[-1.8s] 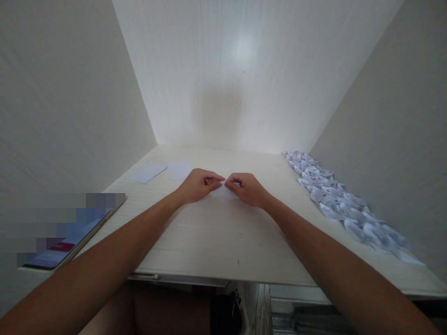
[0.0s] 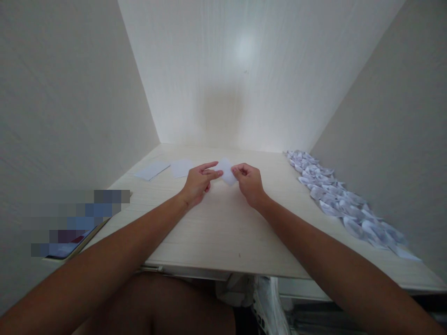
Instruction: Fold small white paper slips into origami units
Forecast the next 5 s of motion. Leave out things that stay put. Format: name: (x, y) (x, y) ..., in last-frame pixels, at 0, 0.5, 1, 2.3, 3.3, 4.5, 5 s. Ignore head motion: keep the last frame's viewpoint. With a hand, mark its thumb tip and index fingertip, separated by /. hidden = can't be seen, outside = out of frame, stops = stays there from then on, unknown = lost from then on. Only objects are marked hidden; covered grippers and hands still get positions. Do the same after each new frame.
left hand: (225, 171)/(218, 162) (221, 169)/(216, 161) (221, 166)/(216, 160) (218, 165)/(214, 160) (226, 174)/(220, 162) (228, 180)/(230, 168) (225, 176)/(226, 170)
right hand: (231, 167)/(231, 172) (230, 167)/(231, 173) (227, 170)/(229, 171) (229, 171)/(230, 163) (228, 172)/(230, 176) (234, 166)/(236, 171) (234, 171)/(236, 160)

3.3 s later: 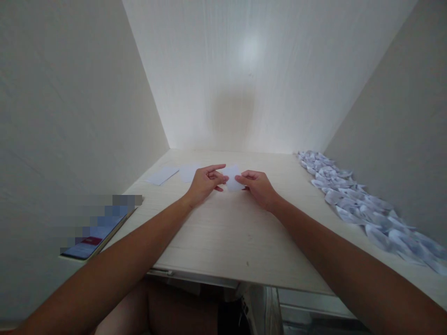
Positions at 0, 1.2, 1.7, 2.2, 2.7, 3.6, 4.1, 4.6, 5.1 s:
small white paper slip: (233, 179) (240, 173) (233, 171) (233, 170) (233, 171) (233, 172) (232, 174) stops
left hand: (233, 178)/(227, 166) (236, 185)/(237, 172) (232, 180)/(233, 174) (233, 179)/(232, 176) (232, 179)/(228, 177) (231, 178)/(225, 177) (232, 178)/(229, 167) (233, 175)/(228, 169) (233, 176)/(229, 171)
right hand: (235, 176)/(237, 180) (241, 171)/(243, 175) (241, 176)/(243, 164) (235, 178)/(235, 176) (233, 180)/(233, 179) (235, 177)/(239, 185) (233, 176)/(238, 179) (234, 175)/(240, 168) (234, 175)/(235, 171)

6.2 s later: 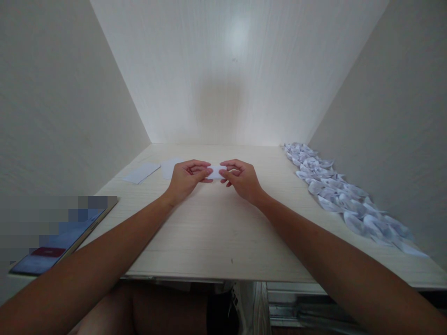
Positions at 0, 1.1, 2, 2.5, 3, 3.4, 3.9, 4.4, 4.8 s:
small white paper slip: (217, 172) (215, 184) (218, 180) (220, 175) stops
left hand: (214, 170)/(210, 166) (219, 179)/(214, 176) (223, 181)/(212, 188) (221, 176)/(214, 179) (218, 174)/(213, 178) (218, 172)/(214, 176) (218, 173)/(213, 178) (220, 179)/(214, 185) (222, 180)/(212, 191)
right hand: (218, 170)/(220, 166) (217, 179)/(218, 184) (220, 175)/(221, 180) (221, 169)/(224, 174) (218, 167)/(224, 173) (220, 169)/(224, 172) (219, 168)/(222, 173) (220, 168)/(223, 174) (221, 173)/(223, 177)

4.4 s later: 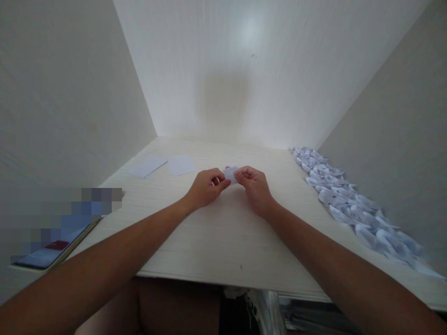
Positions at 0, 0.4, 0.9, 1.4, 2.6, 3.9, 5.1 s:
small white paper slip: (230, 175) (230, 177) (230, 195) outside hidden (221, 206) (211, 218)
left hand: (230, 181)/(223, 186) (233, 182)/(221, 192) (235, 203)/(228, 211) outside unknown
right hand: (232, 170)/(235, 175) (232, 174)/(234, 178) (233, 184)/(232, 185) outside unknown

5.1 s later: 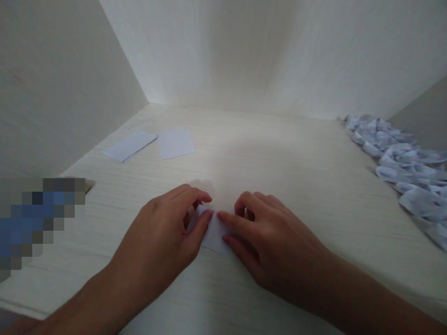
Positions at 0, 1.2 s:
left hand: (210, 209)/(211, 202) (191, 239)/(224, 225)

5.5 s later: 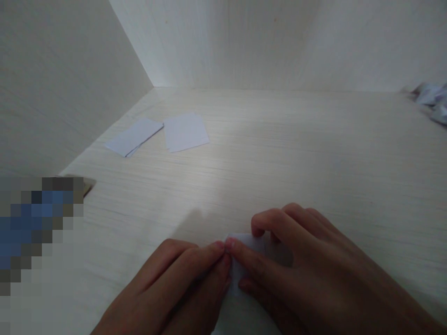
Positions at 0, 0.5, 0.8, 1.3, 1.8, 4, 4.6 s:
small white paper slip: (242, 261) (240, 262) (232, 265) (240, 267) (246, 259) (230, 274) (230, 267)
right hand: (245, 258)/(237, 253) (246, 258)/(234, 245) (249, 264)/(232, 248) (255, 261)/(224, 239) (247, 263)/(232, 235) (251, 287)/(237, 306) (243, 286)/(246, 312)

